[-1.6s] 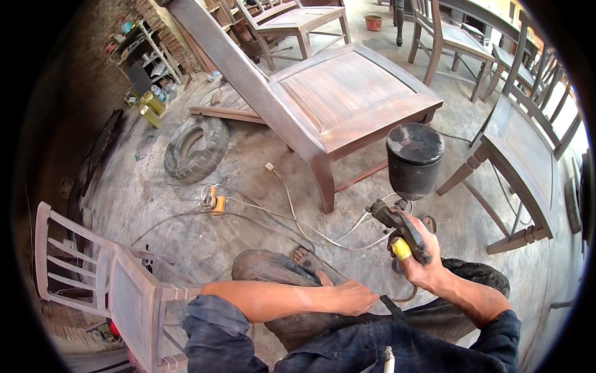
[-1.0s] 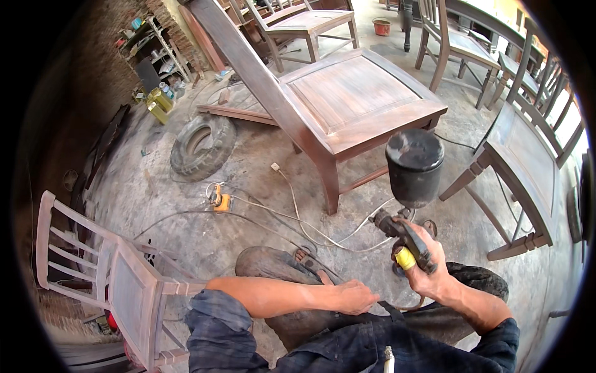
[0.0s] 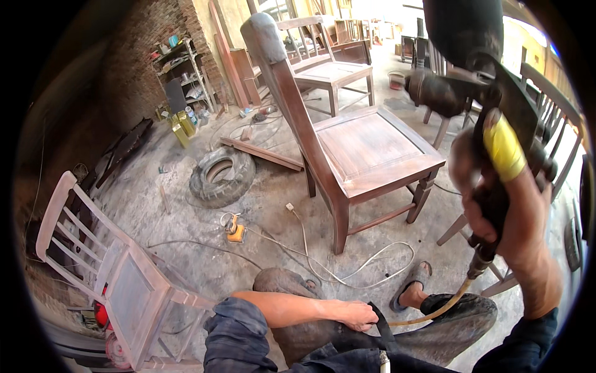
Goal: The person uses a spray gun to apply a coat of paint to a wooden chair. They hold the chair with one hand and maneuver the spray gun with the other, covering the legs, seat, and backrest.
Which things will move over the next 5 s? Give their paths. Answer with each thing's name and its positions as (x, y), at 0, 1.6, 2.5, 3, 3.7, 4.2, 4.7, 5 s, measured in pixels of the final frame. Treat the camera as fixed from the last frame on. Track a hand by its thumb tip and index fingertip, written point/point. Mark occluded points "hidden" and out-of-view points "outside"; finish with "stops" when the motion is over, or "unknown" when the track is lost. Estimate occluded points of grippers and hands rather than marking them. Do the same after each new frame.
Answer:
black spray gun with paint cup: (484, 93) (452, 165) (418, 227) (419, 221) (393, 259) (377, 269) (419, 244) (424, 247)
left hand: (368, 327)/(364, 323) (371, 334)/(369, 327) (367, 337)/(366, 331) (368, 338)/(366, 331) (369, 340)/(366, 334) (371, 341)/(367, 334) (371, 341)/(368, 335) (360, 254)/(355, 250)
right hand: (500, 119)/(462, 135) (456, 215)/(439, 185) (413, 272)/(411, 237) (412, 260)/(411, 225) (390, 285)/(389, 265) (376, 290)/(375, 273) (411, 266)/(413, 250) (417, 271)/(417, 254)

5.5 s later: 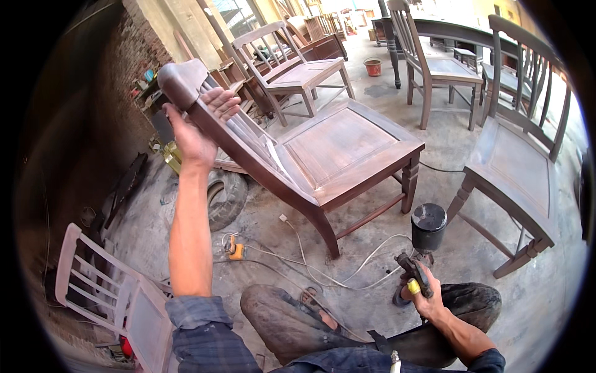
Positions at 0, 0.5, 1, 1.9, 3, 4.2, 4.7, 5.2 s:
black spray gun with paint cup: (419, 254) (427, 256) (432, 259) (430, 258) (425, 263) (426, 268) stops
wooden slat-back chair: (315, 160) (329, 172) (318, 195) (307, 178) stops
cigarette: (395, 363) (395, 363) (395, 363) outside outside outside (372, 318) (349, 284)
left hand: (161, 105)/(221, 89) (164, 115)/(214, 109) (193, 95)/(185, 107) outside/(357, 362) outside outside/(373, 366) (336, 317)/(368, 308) (354, 297)/(359, 277)
right hand: (411, 283)/(413, 260) (415, 285)/(419, 263) (420, 283)/(424, 262) (418, 279)/(422, 265) (414, 285)/(416, 276) (412, 288)/(416, 272) stops

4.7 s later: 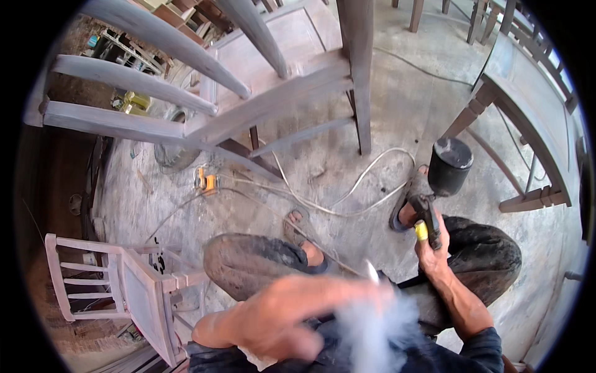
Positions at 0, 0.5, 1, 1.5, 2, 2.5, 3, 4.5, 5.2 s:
cigarette: (372, 274) (337, 221) (397, 323) (406, 330) (414, 334) (403, 330) (395, 324) (379, 326) (382, 330)
left hand: (312, 354)/(371, 291) (346, 263)/(353, 236) outside outside outside outside outside outside outside
right hand: (419, 225)/(423, 202) (413, 224)/(418, 203) (412, 222)/(413, 206) (412, 221)/(414, 202) (413, 223)/(415, 205) (414, 222)/(415, 206) (414, 221)/(414, 206) (410, 224)/(409, 208) (412, 224)/(414, 205)

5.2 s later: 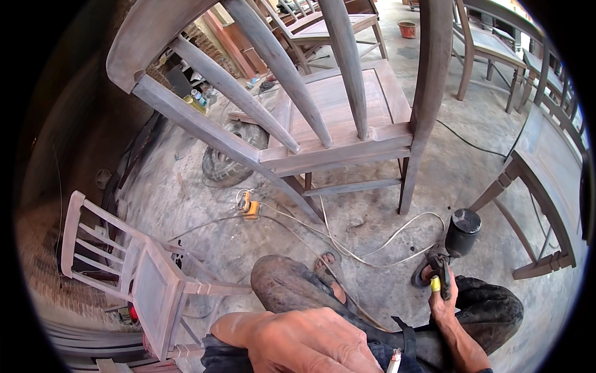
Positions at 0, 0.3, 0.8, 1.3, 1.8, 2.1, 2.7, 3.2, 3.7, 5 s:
black spray gun with paint cup: (450, 256) (449, 255) (448, 255) (449, 255) (448, 256) (447, 255) (447, 255) (447, 256) (462, 250) (435, 254)
cigarette: (394, 362) (390, 362) (398, 358) (384, 348) (376, 284) (388, 355) (394, 359) (381, 356) hidden hidden
left hand: outside outside outside outside/(372, 356) (358, 336)/(374, 292) outside outside outside (279, 260)/(279, 259) (207, 175)/(212, 158)
right hand: (434, 278)/(439, 262) (433, 278)/(436, 263) (432, 278)/(436, 262) (434, 278)/(437, 265) (432, 279)/(437, 263) (432, 280)/(436, 263) (432, 280)/(436, 263) (432, 280)/(436, 264) (451, 274)/(446, 272) (421, 281)/(425, 261)

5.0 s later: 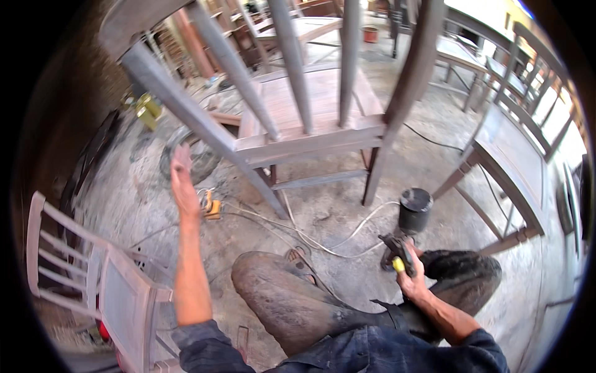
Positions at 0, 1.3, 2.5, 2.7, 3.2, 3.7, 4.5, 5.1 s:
black spray gun with paint cup: (405, 235) (387, 218) (320, 112) (316, 119) (302, 126) (326, 114) (290, 130) (295, 125)
wooden slat-back chair: (309, 129) (310, 107) (270, 86) stops
left hand: (176, 166)/(180, 150) (168, 63)/(188, 70) (181, 35)/(178, 39) (182, 35)/(179, 40) (181, 35)/(179, 40) (180, 38)/(179, 40) (184, 36)/(181, 42) (187, 35)/(183, 41)
right hand: (395, 262)/(397, 243) (376, 245)/(380, 224) (313, 127)/(315, 116) (309, 138)/(310, 122) (300, 147)/(297, 132) (320, 134)/(322, 119) (285, 146)/(284, 137) (292, 142)/(288, 132)

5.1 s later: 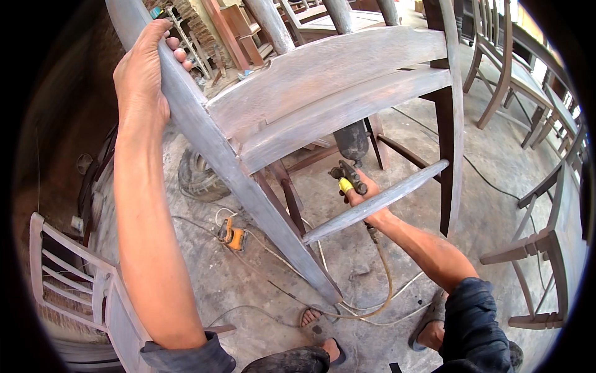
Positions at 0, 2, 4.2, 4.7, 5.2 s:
black spray gun with paint cup: (350, 163) (335, 173) (339, 198) (341, 215) (339, 179)
wooden slat-back chair: (328, 107) (320, 110) hidden hidden (231, 110)
right hand: (344, 188)/(340, 171) (331, 204)/(330, 185) (336, 225)/(333, 206) (338, 240)/(336, 223) (334, 218)/(332, 197)

